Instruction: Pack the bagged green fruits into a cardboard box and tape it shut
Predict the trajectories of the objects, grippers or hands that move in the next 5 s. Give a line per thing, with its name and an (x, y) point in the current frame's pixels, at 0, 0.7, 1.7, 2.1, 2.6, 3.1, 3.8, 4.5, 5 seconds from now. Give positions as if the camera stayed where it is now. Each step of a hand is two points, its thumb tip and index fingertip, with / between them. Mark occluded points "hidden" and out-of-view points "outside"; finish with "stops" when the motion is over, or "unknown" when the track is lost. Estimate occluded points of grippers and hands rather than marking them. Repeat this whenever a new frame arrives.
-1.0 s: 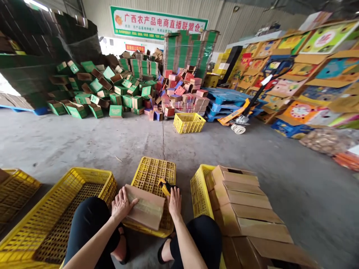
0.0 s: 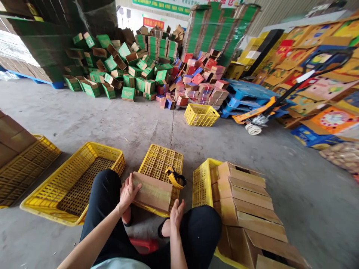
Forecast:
left hand: (139, 183)/(131, 173) (145, 195)/(149, 185) (138, 190)/(141, 181) (136, 188)/(136, 177) (142, 206)/(148, 195) (135, 197)/(137, 187) (141, 206)/(149, 197) (147, 203)/(152, 193) (137, 194)/(139, 183)
right hand: (169, 200)/(173, 194) (152, 198)/(155, 187) (148, 193)/(149, 183) (159, 197)/(162, 188) (142, 200)/(145, 191) (152, 204)/(155, 195) (151, 210)/(150, 197) (154, 204)/(153, 193) (156, 204)/(156, 194)

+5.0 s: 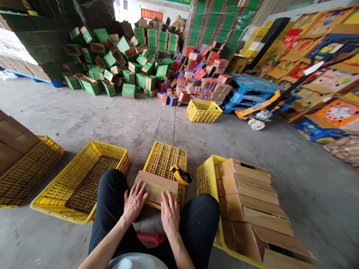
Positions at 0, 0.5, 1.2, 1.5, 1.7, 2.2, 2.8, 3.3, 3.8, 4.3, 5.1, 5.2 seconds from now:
left hand: (144, 193)/(146, 182) (147, 190)/(150, 182) (150, 189)/(148, 178) (151, 190)/(148, 178) (151, 190)/(148, 178) (152, 206)/(158, 193) (143, 190)/(141, 181) (140, 186)/(136, 176) (150, 196)/(148, 184) (151, 197)/(153, 187) (150, 196)/(152, 186) (150, 196)/(150, 185)
right hand: (163, 202)/(163, 193) (150, 194)/(150, 184) (172, 196)/(175, 187) (172, 203)/(176, 193) (167, 210)/(174, 199) (155, 207)/(161, 196) (166, 200)/(170, 191) (167, 197)/(171, 188) (159, 197)/(164, 188) (155, 197)/(157, 187) stops

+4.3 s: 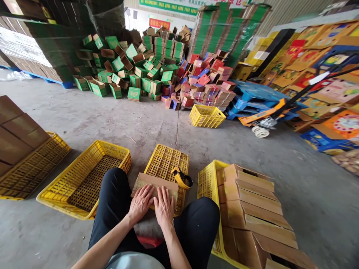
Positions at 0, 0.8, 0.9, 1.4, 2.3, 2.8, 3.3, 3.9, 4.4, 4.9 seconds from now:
left hand: (151, 198)/(154, 188) (151, 197)/(153, 187) (150, 196)/(151, 186) (150, 195)/(150, 185) (149, 198)/(148, 186) (152, 209)/(156, 196) (144, 206)/(147, 193) (149, 206)/(154, 195) (150, 194)/(153, 188) (149, 193)/(149, 182)
right hand: (155, 198)/(158, 188) (155, 195)/(155, 187) (157, 196)/(157, 187) (163, 198)/(166, 190) (161, 202)/(167, 192) (159, 209)/(160, 198) (164, 210)/(165, 200) (152, 205)/(153, 195) (155, 198)/(156, 191) (161, 200)/(166, 190)

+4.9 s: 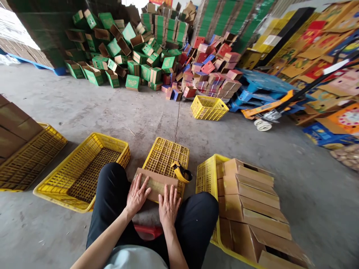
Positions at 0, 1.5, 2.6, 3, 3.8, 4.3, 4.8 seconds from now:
left hand: (148, 188)/(148, 177) (150, 199)/(155, 188) (138, 204)/(144, 189) (148, 206)/(156, 195) (138, 203)/(143, 188) (144, 200)/(149, 188) (143, 195)/(147, 183)
right hand: (160, 195)/(166, 185) (156, 201)/(157, 189) (159, 206)/(168, 196) (156, 205)/(154, 193) (157, 204)/(160, 193) (149, 200)/(147, 191) (153, 193)/(153, 184)

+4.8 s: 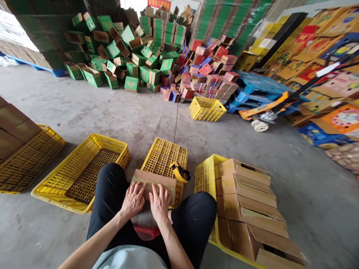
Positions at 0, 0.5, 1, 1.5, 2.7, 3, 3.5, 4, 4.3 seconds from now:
left hand: (142, 195)/(147, 183) (147, 189)/(145, 176) (144, 188)/(137, 175) (146, 204)/(151, 191) (144, 192)/(140, 180) (147, 196)/(150, 185) (149, 190)/(151, 180) (144, 185)/(144, 175) (146, 187)/(145, 176)
right hand: (152, 193)/(152, 184) (159, 191)/(166, 182) (164, 199)/(174, 190) (155, 204)/(155, 193) (165, 198)/(171, 190) (153, 199)/(157, 189) (156, 192)/(156, 183) (164, 192)/(167, 183) (171, 194)/(174, 185)

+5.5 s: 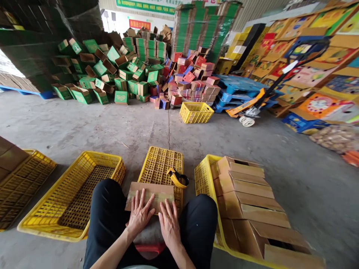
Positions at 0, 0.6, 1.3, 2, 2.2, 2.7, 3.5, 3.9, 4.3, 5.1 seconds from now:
left hand: (151, 207)/(153, 195) (150, 206)/(151, 193) (150, 213)/(154, 200) (139, 215)/(143, 201) (138, 214)/(141, 201) (134, 201)/(133, 192) (146, 208)/(151, 196) (145, 207)/(148, 194) (138, 204)/(135, 191) (144, 218)/(149, 204)
right hand: (160, 214)/(160, 202) (168, 210)/(166, 202) (154, 213)/(153, 204) (153, 211)/(151, 202) (162, 212)/(162, 202) (173, 208)/(171, 200) (149, 205)/(151, 195) (148, 206)/(147, 195) (166, 205)/(166, 195) (149, 217)/(145, 205)

